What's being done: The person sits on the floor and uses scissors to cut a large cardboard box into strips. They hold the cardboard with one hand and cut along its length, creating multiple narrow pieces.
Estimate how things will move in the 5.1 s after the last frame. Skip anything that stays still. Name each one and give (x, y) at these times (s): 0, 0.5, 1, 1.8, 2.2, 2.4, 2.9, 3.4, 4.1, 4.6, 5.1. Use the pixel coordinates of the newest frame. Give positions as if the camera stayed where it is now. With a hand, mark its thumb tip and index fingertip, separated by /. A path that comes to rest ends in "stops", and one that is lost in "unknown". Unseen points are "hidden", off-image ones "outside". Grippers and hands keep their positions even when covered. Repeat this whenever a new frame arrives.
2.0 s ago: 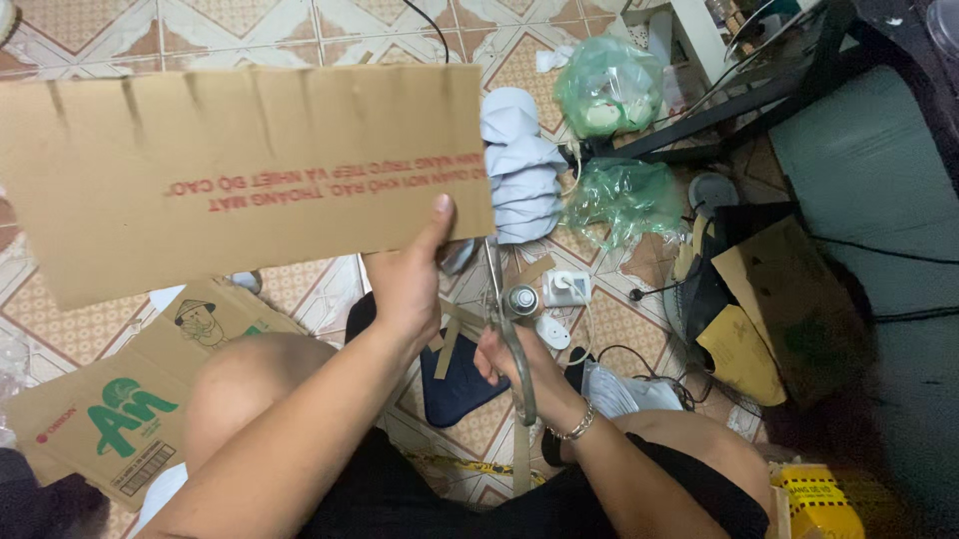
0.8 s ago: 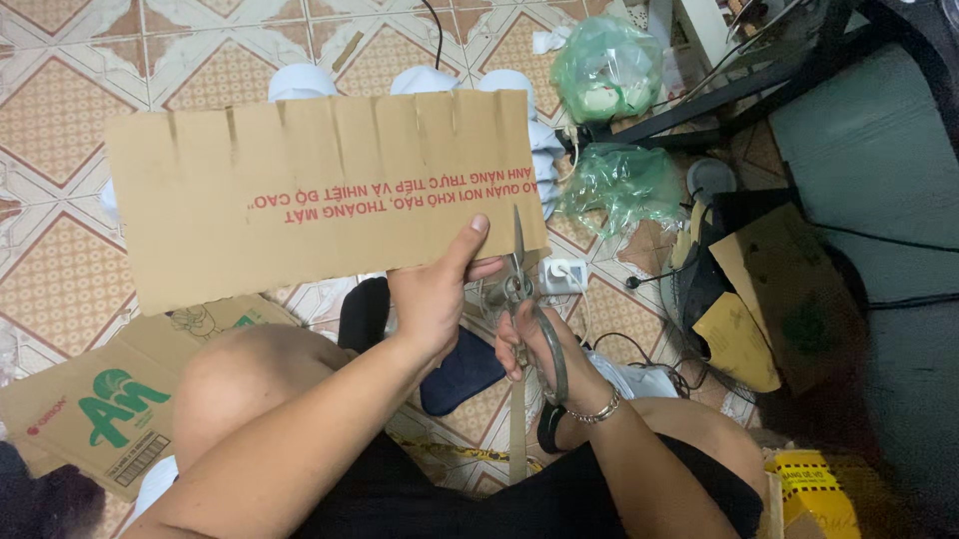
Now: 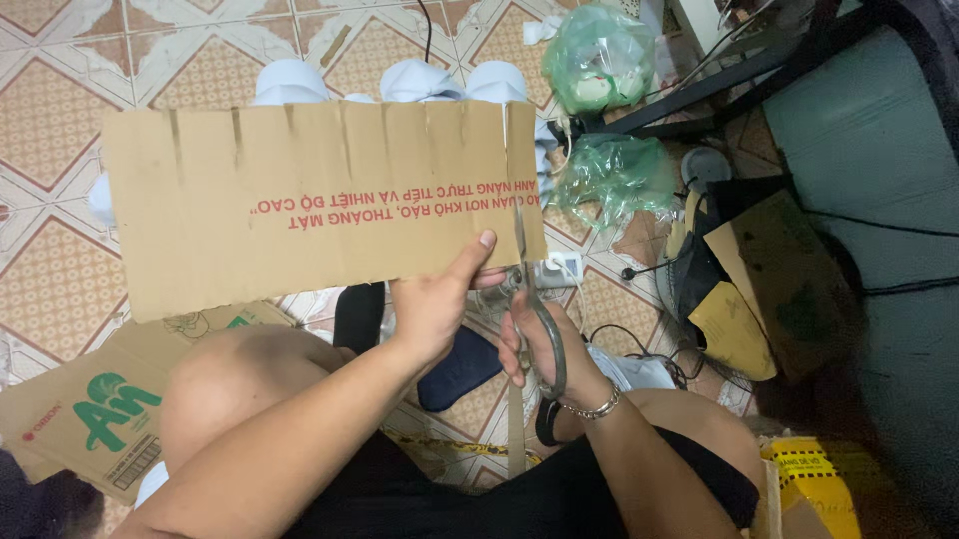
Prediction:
cardboard sheet with red lettering: (327, 204) (332, 200) (341, 193) (373, 178) (387, 185) (345, 173) (361, 194) (359, 196) (367, 199) (331, 136) (370, 161)
large metal scissors: (530, 296) (529, 295) (525, 296) (570, 271) (601, 258) (562, 284) (523, 301) (524, 299) (529, 297) (511, 297) (548, 283)
left hand: (484, 237)/(483, 230) (484, 239)/(482, 235) (484, 236)/(481, 233) (497, 244)/(494, 237) (480, 234)/(478, 225) (447, 202)/(450, 196) (471, 224)/(479, 217) (471, 228)/(477, 221) (481, 238)/(485, 234) (462, 223)/(458, 220) (478, 220)/(474, 215)
right hand: (523, 291)/(514, 344) (523, 291)/(513, 344) (506, 298)/(514, 346) (532, 278)/(523, 284) (556, 261)/(551, 275) (543, 285)/(531, 315) (512, 310)/(505, 347) (513, 304)/(516, 355) (517, 298)/(524, 352) (488, 310)/(514, 356) (523, 294)/(501, 306)

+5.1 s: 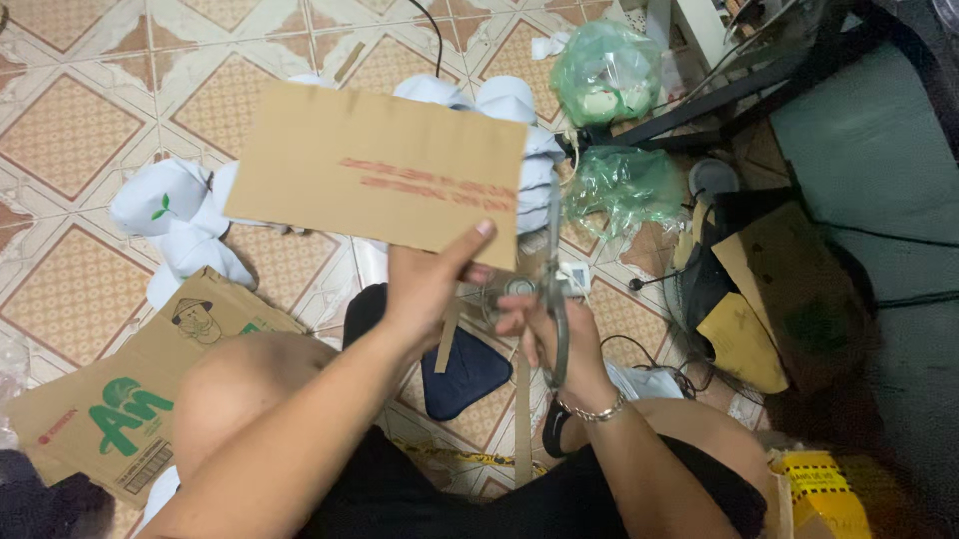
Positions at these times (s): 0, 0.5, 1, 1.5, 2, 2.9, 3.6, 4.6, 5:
cardboard sheet with red lettering: (378, 168) (400, 174) (389, 182) (387, 190) (404, 194) (404, 200) (423, 213) (430, 185) (401, 174)
large metal scissors: (553, 287) (591, 269) (524, 298) (521, 298) (534, 294) (533, 297) (545, 292) (659, 262) (580, 280)
left hand: (484, 225)/(479, 221) (476, 233)/(471, 221) (466, 224)/(464, 210) (468, 231)/(470, 222) (485, 240)/(485, 229) (480, 244)/(481, 235) (496, 258)/(500, 251) (488, 243)/(485, 236) (479, 235)/(474, 223)
right hand: (528, 298)/(506, 310) (549, 276)/(550, 288) (511, 317)/(503, 340) (510, 307)/(510, 353) (521, 298)/(515, 343) (521, 302)/(513, 348) (533, 286)/(521, 335) (575, 268)/(613, 293) (544, 281)/(548, 291)

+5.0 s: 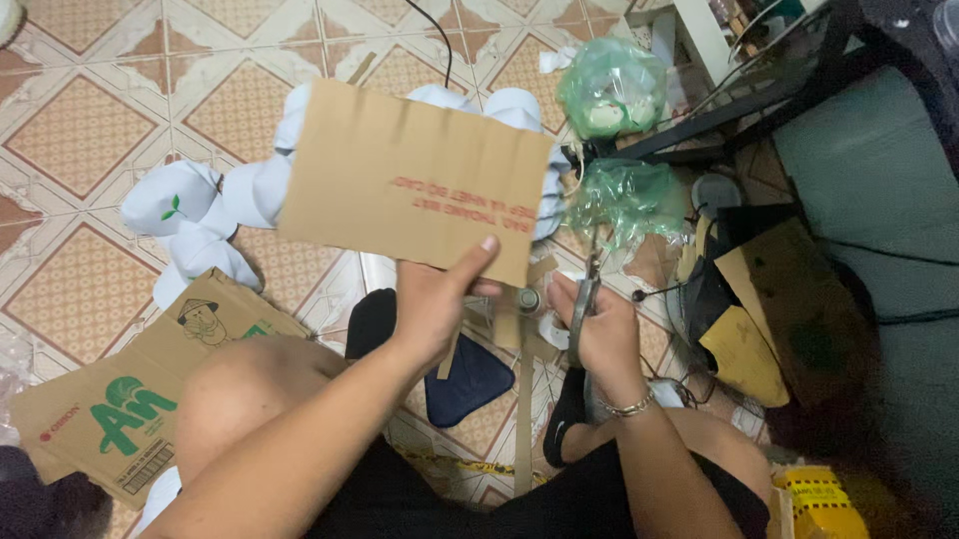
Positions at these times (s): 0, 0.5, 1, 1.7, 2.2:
cardboard sheet with red lettering: (414, 180) (467, 194) (409, 178) (424, 195) (437, 199)
large metal scissors: (586, 287) (640, 274) (522, 316) (529, 301) (539, 299)
left hand: (489, 241)/(483, 229) (495, 254)/(501, 249) (464, 220)/(473, 212) (479, 240)/(485, 233) (493, 251)/(501, 248)
right hand: (550, 288)/(553, 298) (567, 277)/(597, 296) (507, 332)/(501, 357) (516, 308)/(512, 355) (531, 300)/(521, 349)

